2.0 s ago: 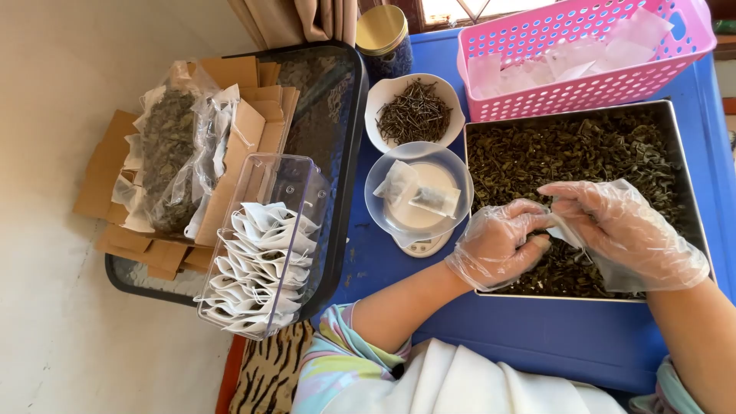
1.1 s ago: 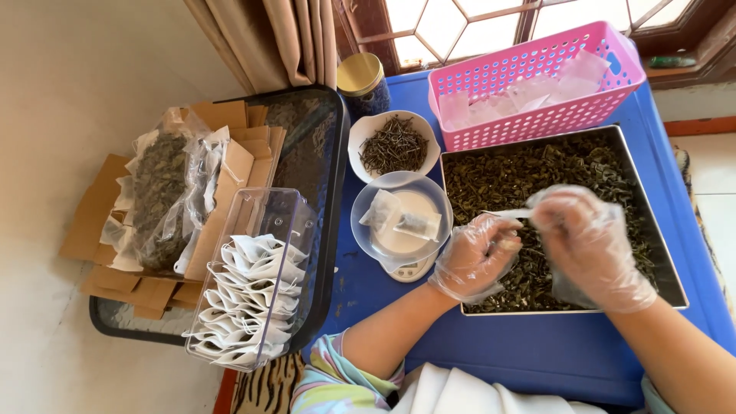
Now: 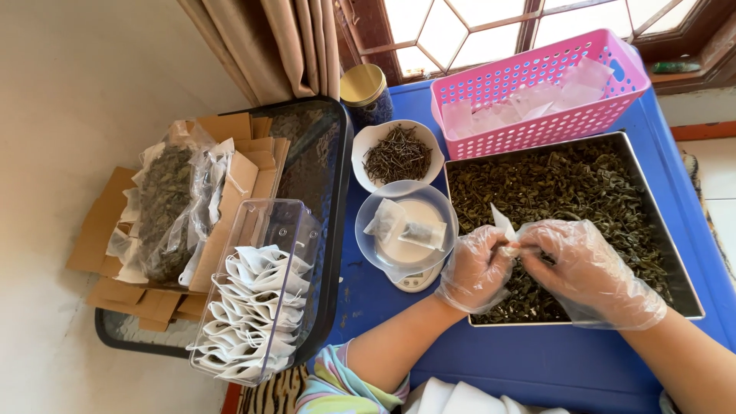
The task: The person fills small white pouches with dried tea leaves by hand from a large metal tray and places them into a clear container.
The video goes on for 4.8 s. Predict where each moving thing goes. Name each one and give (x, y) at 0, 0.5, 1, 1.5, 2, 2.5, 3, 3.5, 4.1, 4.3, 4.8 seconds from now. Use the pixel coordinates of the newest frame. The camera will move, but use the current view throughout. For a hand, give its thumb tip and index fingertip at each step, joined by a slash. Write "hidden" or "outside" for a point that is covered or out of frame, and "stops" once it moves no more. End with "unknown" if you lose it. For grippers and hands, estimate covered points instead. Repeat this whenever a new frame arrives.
small white tea pouch: (504, 228) (514, 232) (510, 231) (508, 226) (517, 232) (508, 243) (517, 245) (525, 249) (523, 261) (523, 262) (506, 244)
left hand: (514, 244)/(512, 246) (515, 250)/(518, 248) (513, 252)/(518, 251) (513, 249)/(518, 251) (509, 255)/(514, 261) (516, 260)/(521, 264) (520, 268)/(525, 272) (535, 281)/(531, 232) (536, 267)/(526, 255) (531, 267)/(525, 258) (509, 250)/(513, 238)
right hand: (523, 251)/(518, 247) (521, 256)/(515, 256) (529, 254)/(522, 257) (523, 256)/(519, 249) (537, 248)/(541, 253) (532, 253)/(521, 241) (530, 254)/(537, 255) (522, 254)/(541, 264) (528, 258)/(529, 247) (527, 258)/(525, 238) (506, 284)/(518, 238)

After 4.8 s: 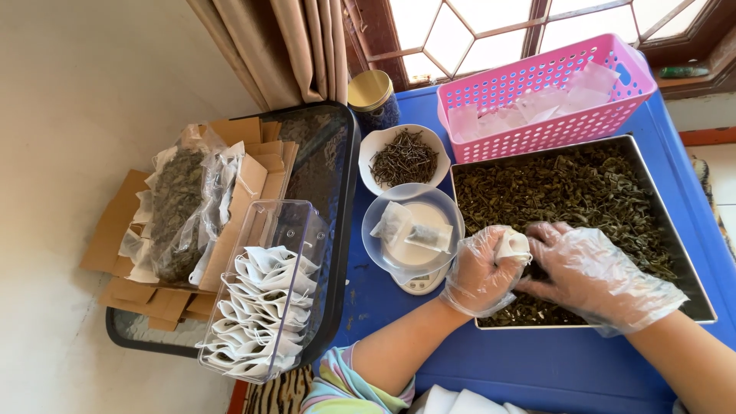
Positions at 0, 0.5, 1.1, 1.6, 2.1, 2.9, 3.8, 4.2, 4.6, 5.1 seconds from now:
pinch of dried tea leaves: hidden (554, 225) (548, 239) (552, 234) (527, 244) (522, 242) (519, 242) hidden hidden hidden
left hand: (516, 250)/(520, 239) (521, 249)/(520, 239) (529, 254)/(520, 246) (527, 255)/(522, 244) (529, 261)/(514, 241) (528, 256)/(517, 236) (531, 259)/(525, 237) (517, 244)/(517, 241) (508, 242)/(512, 226) (510, 242)/(513, 245)
right hand: (514, 285)/(525, 240) (544, 236)/(546, 233) (541, 249)/(541, 239) (543, 249)/(542, 224) (542, 259)/(536, 248) (537, 256)/(531, 237) (524, 266)/(526, 246) (557, 241)/(548, 231) (553, 248)/(535, 242) (553, 240)/(543, 228)

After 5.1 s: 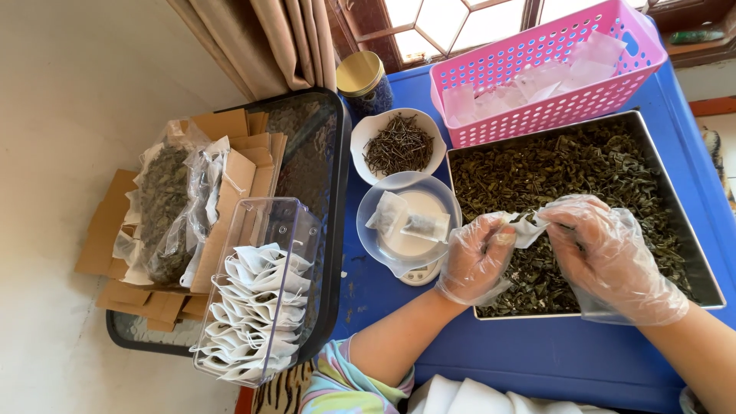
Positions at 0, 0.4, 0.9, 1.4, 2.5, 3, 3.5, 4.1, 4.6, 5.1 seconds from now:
right hand: (554, 228)/(543, 216) (556, 236)/(533, 221) (551, 236)/(540, 222) (546, 242)/(529, 232) (537, 243)/(537, 232) (535, 247)/(534, 233) (520, 261)/(525, 240) (521, 260)/(529, 231) (526, 252)/(526, 237) (568, 237)/(539, 231)

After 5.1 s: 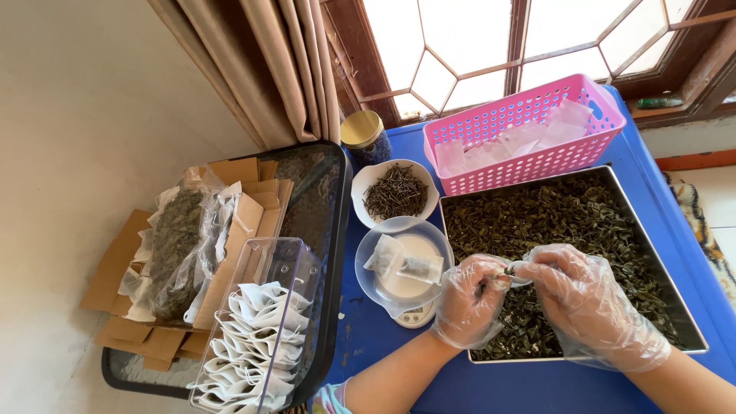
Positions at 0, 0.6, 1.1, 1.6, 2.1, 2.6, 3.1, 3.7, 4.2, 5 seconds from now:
small white tea pouch: (511, 275) (508, 277) (508, 278) (505, 278) (506, 281) (510, 283) (509, 283) (504, 281) (496, 297) (499, 282)
left hand: (503, 276)/(504, 276) (505, 276)/(508, 278) (503, 275)/(506, 277) (499, 274)/(501, 277) (501, 276)/(505, 279) (498, 271)/(499, 281) (490, 273)/(496, 278) (516, 288)/(514, 268) (512, 304)/(519, 293) (515, 286)/(507, 280)
right hand: (550, 275)/(522, 268) (527, 281)/(517, 280) (513, 290)/(520, 289) (515, 287)/(517, 280) (515, 288)/(511, 288) (527, 283)/(516, 280) (532, 280)/(517, 280) (525, 286)/(507, 275) (521, 296)/(503, 279) (526, 273)/(517, 256)

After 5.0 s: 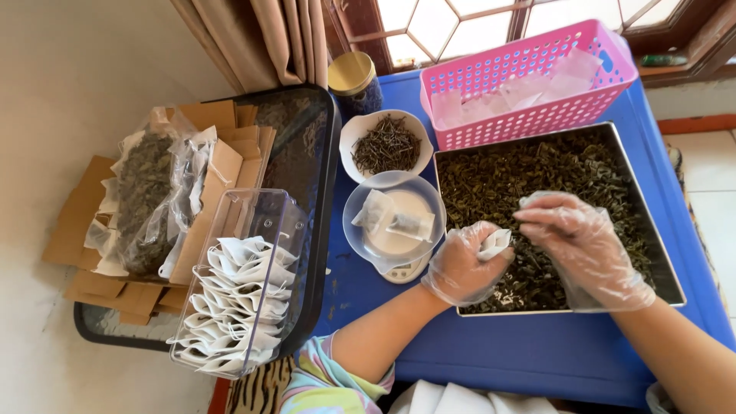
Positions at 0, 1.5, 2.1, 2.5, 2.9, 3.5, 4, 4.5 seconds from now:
small white tea pouch: (495, 244) (498, 248) (499, 251) (502, 248) (498, 247) (502, 244) (497, 249) (512, 228)
left hand: (511, 248)/(503, 242) (514, 252)/(505, 252) (512, 254)/(511, 244) (517, 252)/(507, 256) (516, 254)/(514, 239) (515, 250)/(504, 255) (511, 254)/(513, 237) (507, 239)/(514, 219)
right hand: (524, 236)/(517, 217) (526, 246)/(517, 240) (526, 247)/(517, 238) (540, 243)/(524, 236) (520, 248)/(513, 240) (536, 232)/(527, 226) (514, 252)/(500, 245) (546, 225)/(527, 217)

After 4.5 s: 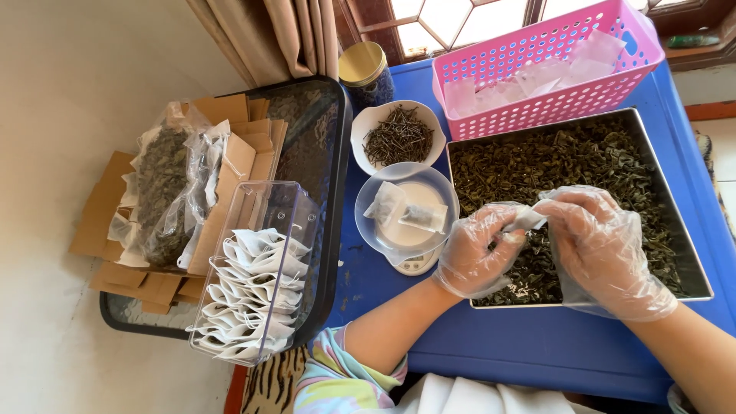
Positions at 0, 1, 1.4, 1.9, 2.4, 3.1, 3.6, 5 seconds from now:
small white tea pouch: (526, 219) (523, 221) (526, 220) (523, 225) (512, 245) stops
left hand: (520, 230)/(528, 210) (514, 228)/(521, 214) (514, 229)/(521, 216) (517, 232)/(523, 221) (533, 252)/(530, 215) (522, 241)/(518, 230) (524, 245)/(522, 234) (526, 243)/(524, 238)
right hand: (562, 215)/(541, 207) (542, 224)/(538, 214) (544, 223)/(543, 212) (538, 230)/(529, 217) (530, 250)/(519, 233) (535, 245)/(538, 253) (547, 229)/(540, 221) (546, 245)/(529, 243)

